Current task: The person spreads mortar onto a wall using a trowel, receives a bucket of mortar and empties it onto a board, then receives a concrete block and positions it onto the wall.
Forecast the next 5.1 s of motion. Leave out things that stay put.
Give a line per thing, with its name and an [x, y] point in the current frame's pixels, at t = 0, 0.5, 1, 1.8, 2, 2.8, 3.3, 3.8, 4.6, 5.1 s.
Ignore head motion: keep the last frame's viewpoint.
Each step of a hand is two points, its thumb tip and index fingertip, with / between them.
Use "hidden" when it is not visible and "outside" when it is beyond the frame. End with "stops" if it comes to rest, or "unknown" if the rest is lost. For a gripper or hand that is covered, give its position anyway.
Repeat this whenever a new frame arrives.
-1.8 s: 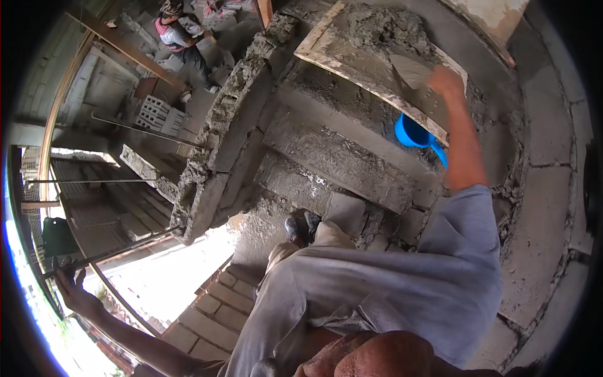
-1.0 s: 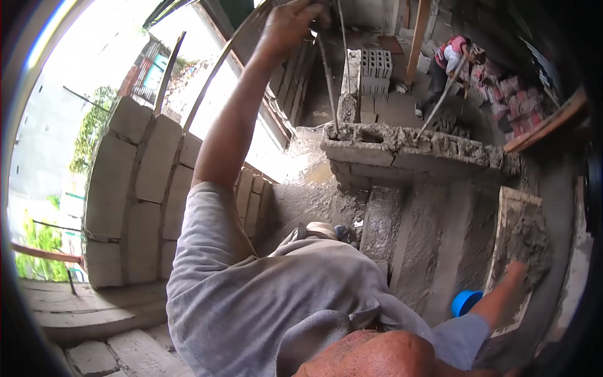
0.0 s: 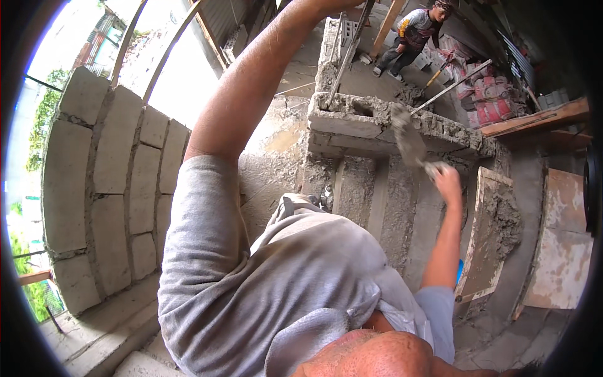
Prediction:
steel masonry trowel: [415, 151] [377, 103] [376, 105] [359, 140] [337, 130] [405, 198] [392, 193] [391, 193] [363, 198] [366, 214]
left hand: outside outside outside outside outside [319, 116]/[322, 90] [321, 112]/[324, 96] [320, 113]/[320, 89] [329, 116]/[333, 81] [325, 95]/[342, 84]
right hand: [430, 165]/[432, 165] [385, 112]/[386, 107] [392, 132]/[396, 130] [367, 154]/[363, 161] [351, 139]/[347, 149] [406, 214]/[399, 218] [397, 207]/[390, 212] [392, 209]/[385, 211] [355, 204]/[353, 206] [361, 214]/[358, 213]

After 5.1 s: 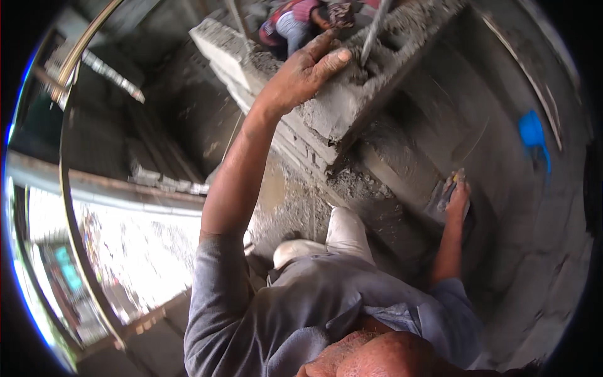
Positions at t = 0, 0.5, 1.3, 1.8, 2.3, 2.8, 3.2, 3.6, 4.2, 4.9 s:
steel masonry trowel: [464, 162] [439, 236] [419, 244] [419, 244] [419, 217] [393, 129] [403, 96] [410, 85] [419, 85] [425, 83]
left hand: [351, 53]/[331, 31] [355, 69]/[355, 36] [382, 109]/[333, 51] [379, 108]/[332, 52] [384, 113]/[329, 53] [366, 113]/[328, 44] [329, 104]/[330, 78] [328, 100]/[332, 85] stops
right hand: [461, 167]/[454, 171] [424, 250]/[420, 252] [411, 260]/[405, 264] [410, 261]/[405, 264] [400, 233]/[401, 234] [377, 115]/[397, 112] [383, 108]/[388, 110] [384, 108]/[389, 108] [382, 109]/[390, 110] [388, 107]/[392, 106]

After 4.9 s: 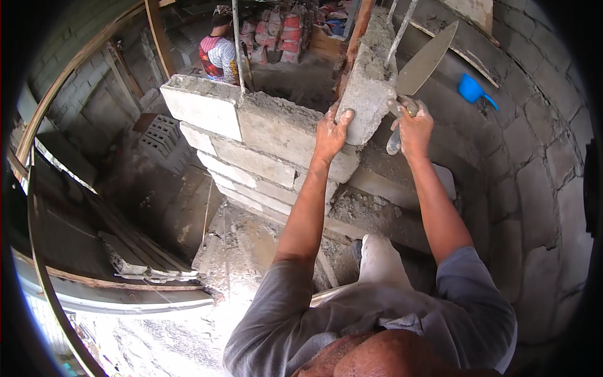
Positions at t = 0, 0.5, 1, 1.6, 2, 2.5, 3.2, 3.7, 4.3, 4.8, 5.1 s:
steel masonry trowel: [417, 74] [423, 82] [437, 161] [446, 194] [387, 139] [374, 150] [426, 164] [450, 118] [403, 37] [457, 97] [487, 65]
left hand: [350, 110]/[340, 98] [349, 107]/[338, 99] [316, 97]/[297, 81] [390, 91]/[372, 64] [316, 180]/[301, 168] [269, 273]/[264, 275] [346, 240]/[339, 233] [367, 235]/[354, 233] [364, 221]/[351, 219] [373, 203]/[362, 200] [384, 185]/[372, 184]
right hand: [397, 99]/[399, 99] [408, 103]/[407, 101] [433, 181]/[433, 183] [439, 208]/[438, 211] [382, 155]/[385, 156] [364, 177]/[368, 177] [430, 188]/[426, 186] [457, 135]/[452, 136] [420, 68]/[418, 61] [463, 114]/[461, 118] [489, 84]/[488, 85]

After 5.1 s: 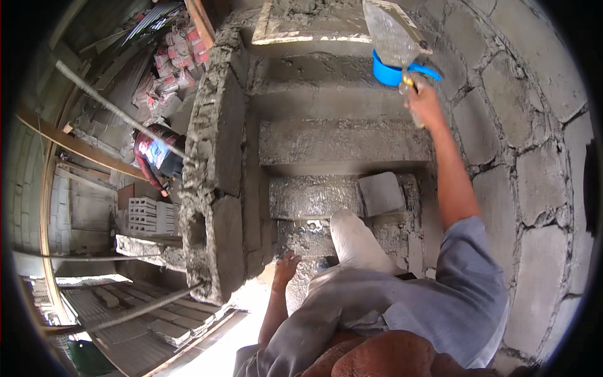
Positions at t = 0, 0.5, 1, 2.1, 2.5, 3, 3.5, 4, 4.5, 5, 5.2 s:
steel masonry trowel: [396, 45] outside [330, 7] [345, 16] [330, 41] [259, 158] [182, 210] [225, 198] [214, 164] [196, 251] [186, 258]
left hand: [299, 255]/[292, 251] [299, 317]/[301, 313] [300, 320]/[299, 316] [307, 307]/[304, 305] [298, 288]/[291, 286] [265, 231]/[264, 229] [229, 240]/[233, 237] [188, 248]/[171, 246] [219, 249]/[209, 242] [238, 270]/[222, 266] [235, 288]/[223, 287]
right hand: [404, 83]/[405, 79] outside [348, 16]/[348, 19] [344, 17]/[348, 21] [354, 41]/[357, 49] [294, 134]/[304, 137] [203, 176]/[192, 173] [256, 165]/[254, 155] [247, 150]/[253, 146] [217, 227]/[223, 216] [208, 235]/[208, 224]

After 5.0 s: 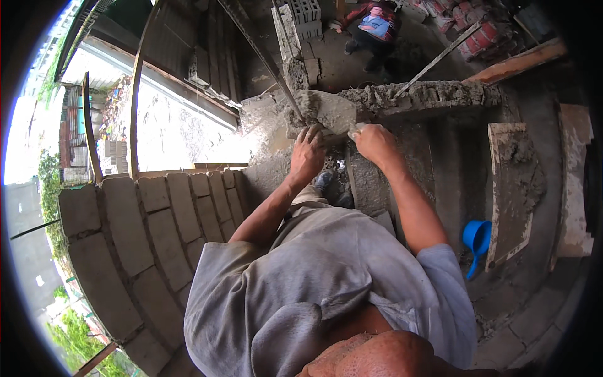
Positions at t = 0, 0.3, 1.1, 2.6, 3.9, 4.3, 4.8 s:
steel masonry trowel: [334, 115] [328, 109] [433, 171] [501, 207] [541, 201] [532, 188] [520, 218]
left hand: [322, 145]/[322, 132] [306, 145]/[305, 135] [307, 130]/[292, 109] [354, 162]/[358, 150] [394, 155]/[389, 145] [418, 140]/[413, 131] [432, 142]/[428, 132]
right hand: [358, 132]/[365, 133] [352, 127]/[358, 124] [434, 205]/[433, 199] [475, 224]/[483, 226] [532, 222]/[529, 230] [523, 196]/[521, 196] [510, 234]/[505, 238]

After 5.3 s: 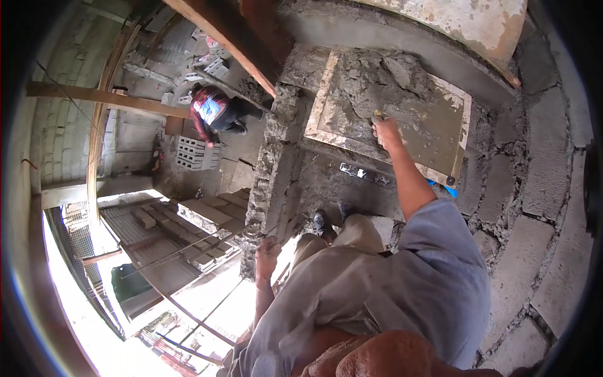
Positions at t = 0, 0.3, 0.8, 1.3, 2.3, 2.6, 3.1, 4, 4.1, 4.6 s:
steel masonry trowel: [369, 104] [377, 108] [313, 55] [405, 69] [399, 93] [399, 92] [315, 59] [445, 102] [431, 97] [401, 94]
left hand: [277, 244]/[274, 237] [274, 246]/[272, 241] [271, 233]/[268, 227] [278, 235]/[277, 229] [285, 228]/[281, 220] [282, 228]/[278, 218] [275, 236]/[272, 230] [272, 248]/[270, 243] [273, 249]/[270, 243] [280, 226]/[277, 218]
right hand: [374, 117]/[375, 124] [384, 126]/[386, 134] [317, 68]/[320, 70] [404, 112]/[406, 114] [399, 111]/[404, 117] [397, 106]/[400, 112] [325, 73]/[328, 74] [453, 116]/[458, 119] [437, 109]/[442, 113] [401, 111]/[402, 119]

